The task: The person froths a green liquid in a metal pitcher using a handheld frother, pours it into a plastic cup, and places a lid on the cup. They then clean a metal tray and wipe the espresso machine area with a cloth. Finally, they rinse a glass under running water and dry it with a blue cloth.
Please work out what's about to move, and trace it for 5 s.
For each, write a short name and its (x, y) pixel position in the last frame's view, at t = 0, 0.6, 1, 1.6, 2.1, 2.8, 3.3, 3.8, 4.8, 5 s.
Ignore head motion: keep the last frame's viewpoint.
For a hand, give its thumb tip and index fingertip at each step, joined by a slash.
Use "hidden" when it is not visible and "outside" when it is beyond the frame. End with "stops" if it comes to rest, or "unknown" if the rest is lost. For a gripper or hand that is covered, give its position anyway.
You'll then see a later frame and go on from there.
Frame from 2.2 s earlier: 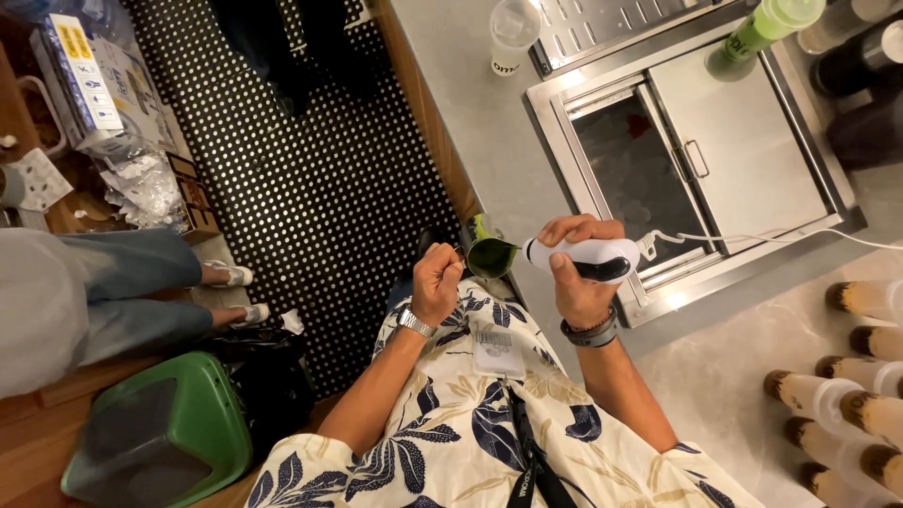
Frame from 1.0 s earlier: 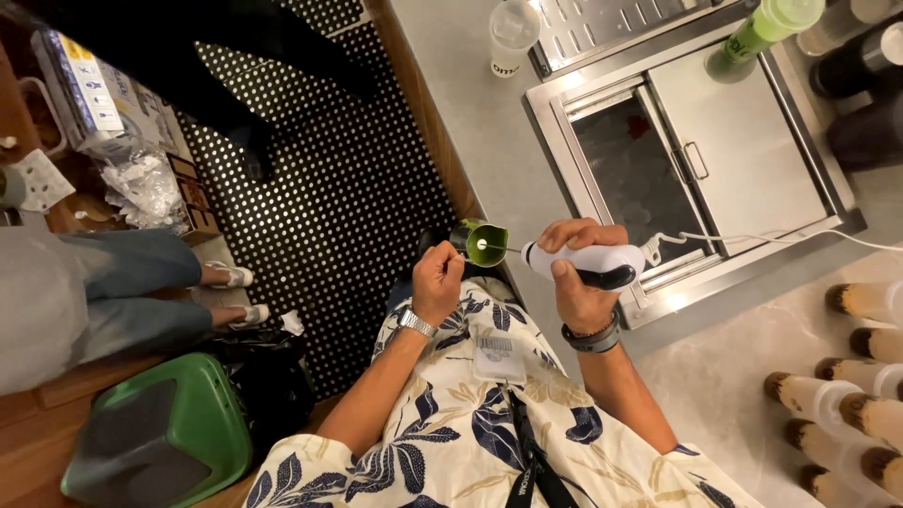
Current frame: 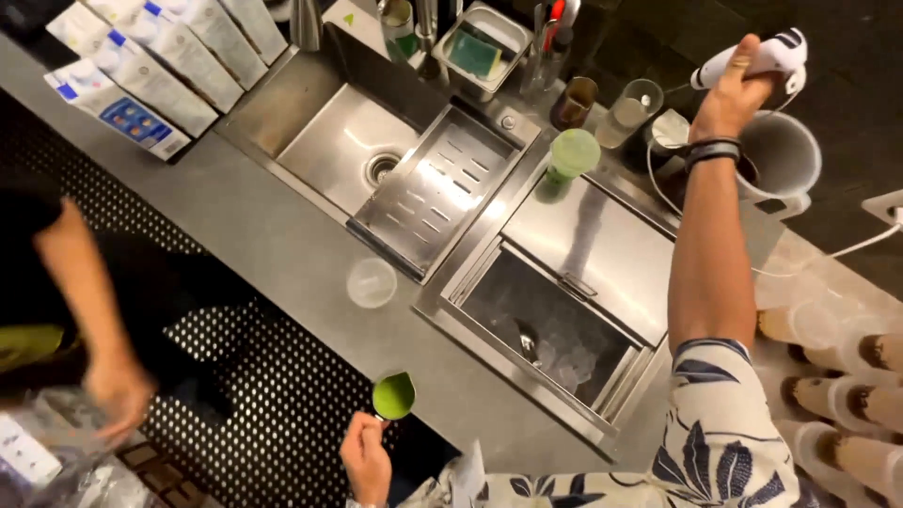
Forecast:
white handheld frother: (751, 59) (672, 91) (682, 94) stops
small metal pitcher: (394, 397) (332, 339) (327, 293) (346, 281) (352, 275) (362, 266) (360, 264) (362, 265) (367, 260) (368, 258)
left hand: (370, 424)/(378, 441) (305, 356)/(307, 376) (306, 296)/(289, 310) (342, 272)/(330, 264) (351, 270)/(344, 262) (361, 267)/(358, 259) (359, 268)/(356, 259) (359, 268)/(360, 258) (368, 273)/(372, 260) (368, 275)/(373, 261)
right hand: (755, 42)/(765, 44) (677, 65)/(678, 75) (653, 177)/(641, 176) (443, 395)/(442, 394) stops

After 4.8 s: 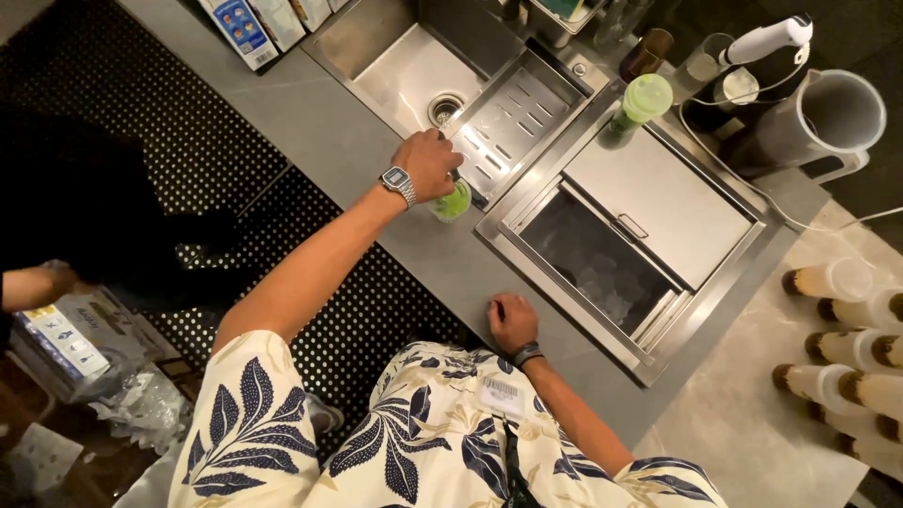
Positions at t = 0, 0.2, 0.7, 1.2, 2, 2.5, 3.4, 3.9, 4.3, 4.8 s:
small metal pitcher: (449, 167) (450, 165) (447, 152) (445, 153) (443, 158) (444, 145) (432, 154) (375, 127) (296, 64) (285, 63)
left hand: (449, 179)/(453, 168) (449, 181)/(454, 169) (448, 182)/(456, 175) (446, 187)/(454, 179) (444, 194)/(448, 190) (439, 183)/(444, 181) (431, 177)/(424, 175) (348, 126)/(344, 140) (284, 77)/(287, 92) (203, 157)/(207, 156)
right hand: (492, 303)/(492, 301) (493, 303)/(494, 299) (492, 302)/(493, 299) (492, 303)/(493, 300) (493, 302)/(493, 301) (491, 300)/(493, 300) (494, 298)/(494, 297) (406, 275)/(401, 270) (266, 137)/(269, 157) outside

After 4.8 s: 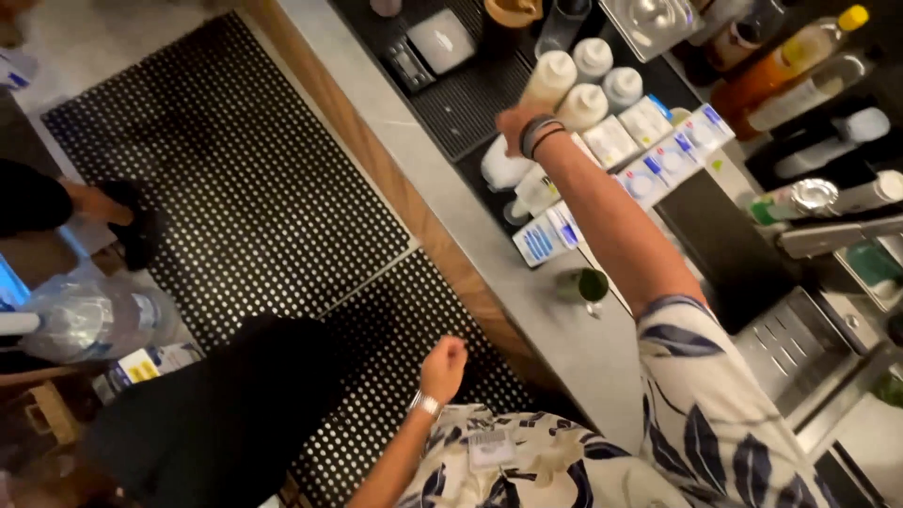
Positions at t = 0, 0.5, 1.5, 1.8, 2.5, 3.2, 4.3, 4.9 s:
clear plastic cup: (746, 471) (746, 471) (746, 471) (746, 471) (746, 471) (741, 461) (743, 463) (730, 496)
clear plastic cup lid: hidden hidden (717, 444) outside (775, 481) (768, 474) (763, 473) (740, 505)
left hand: (463, 351)/(463, 347) (372, 368)/(375, 366) (660, 395)/(667, 396) (722, 486)/(721, 490) (736, 450)/(728, 447) (723, 447)/(712, 435) (741, 449)/(733, 445) (613, 475)/(609, 470)
right hand: (509, 152)/(505, 129) (492, 143)/(491, 109) (667, 445)/(723, 405) outside/(791, 505) (735, 472)/(785, 454) (728, 469)/(778, 452) (714, 468)/(768, 446) (707, 504)/(738, 463)

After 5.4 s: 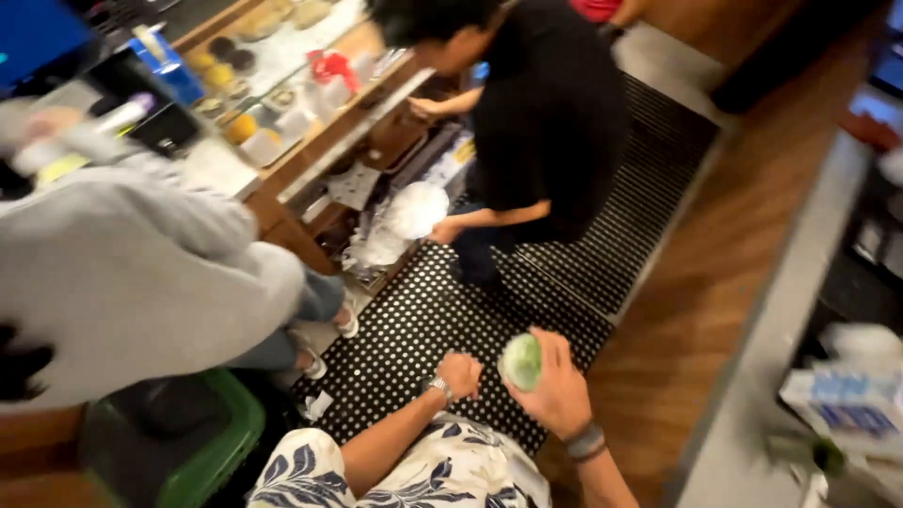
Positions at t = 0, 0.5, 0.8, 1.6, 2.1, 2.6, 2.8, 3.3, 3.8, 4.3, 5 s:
clear plastic cup: (521, 363) (397, 133) outside outside outside outside outside hidden hidden hidden hidden
clear plastic cup lid: (523, 358) (395, 122) outside outside outside outside outside hidden hidden hidden hidden
left hand: (473, 366)/(475, 392) (389, 313)/(386, 318) (407, 247)/(407, 251) (251, 85)/(233, 81) (259, 77)/(243, 70) (210, 85)/(209, 94) (393, 268)/(387, 259) (489, 293)/(474, 283) (596, 279)/(593, 277) (585, 214)/(580, 211) (583, 147)/(570, 154)
right hand: (505, 381)/(534, 329) (394, 160)/(402, 110) (365, 19)/outside outside (425, 107)/(424, 110) (500, 206)/(500, 215) (507, 260)/(508, 271) (576, 287)/(575, 297) (628, 307)/(625, 317) (646, 271)/(639, 274) (848, 120)/(865, 123)

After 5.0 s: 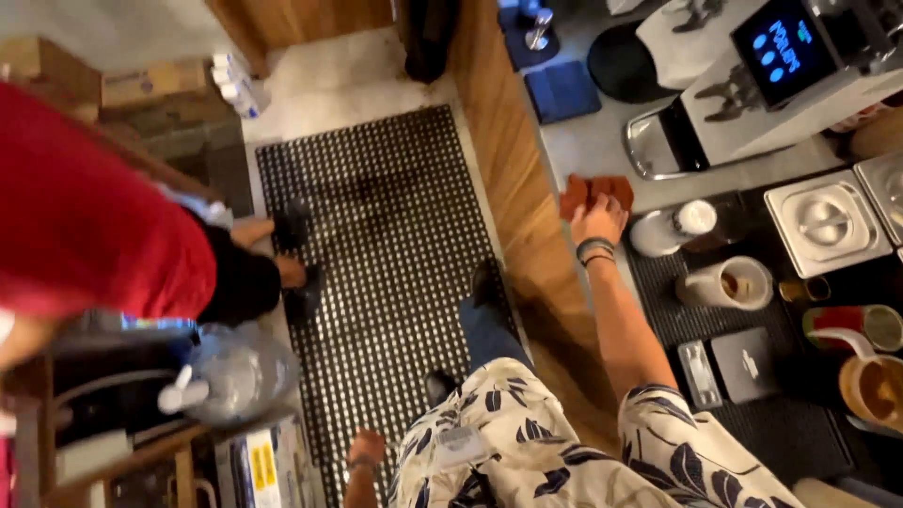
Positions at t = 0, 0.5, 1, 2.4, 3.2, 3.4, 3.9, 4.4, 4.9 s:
rust-red cloth: (595, 196) (605, 155) (551, 230) outside outside outside outside outside outside
wooden brush with orange tip: hidden hidden hidden outside outside outside outside outside (459, 23)
left hand: (380, 435)/(374, 438) (414, 260)/(411, 265) outside outside outside outside outside outside outside/(455, 15)
right hand: (583, 207)/(600, 196) (587, 187)/(602, 160) (545, 212)/(546, 215) outside outside outside outside outside (471, 18)/(482, 49)

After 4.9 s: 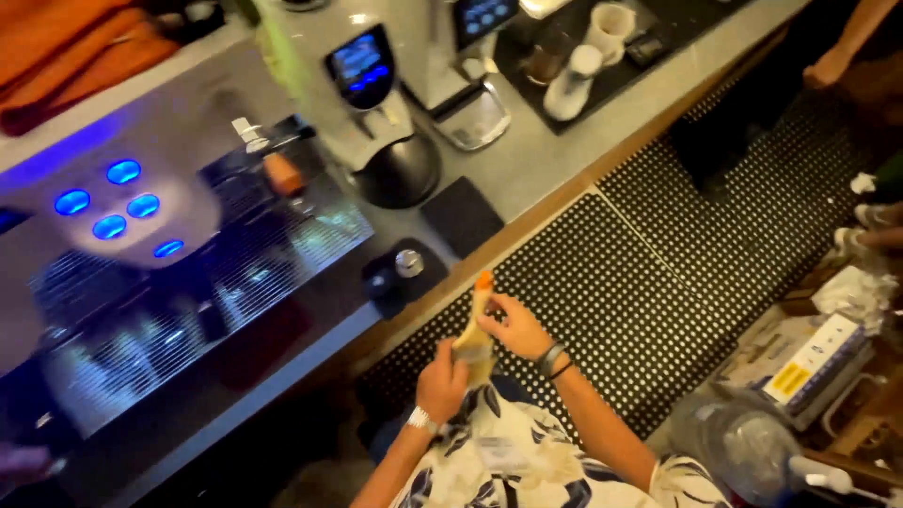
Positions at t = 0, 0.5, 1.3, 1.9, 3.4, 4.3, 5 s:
wooden brush with orange tip: (476, 333) (625, 242) (529, 157) outside (494, 120) (704, 225) (647, 235)
shiny metal grinder tray: (473, 116) (473, 116) (473, 150) (505, 191) (502, 274) (625, 220) (612, 232)
left hand: (459, 366)/(458, 345) (539, 226)/(544, 219) (461, 168)/(444, 175) (492, 219)/(482, 217) (475, 300)/(466, 297) (608, 232)/(591, 225) (602, 251)/(587, 243)
right hand: (478, 317)/(485, 300) (605, 221)/(606, 229) (512, 141)/(508, 141) outside (495, 132)/(485, 130) (697, 225)/(693, 228) (658, 247)/(651, 241)

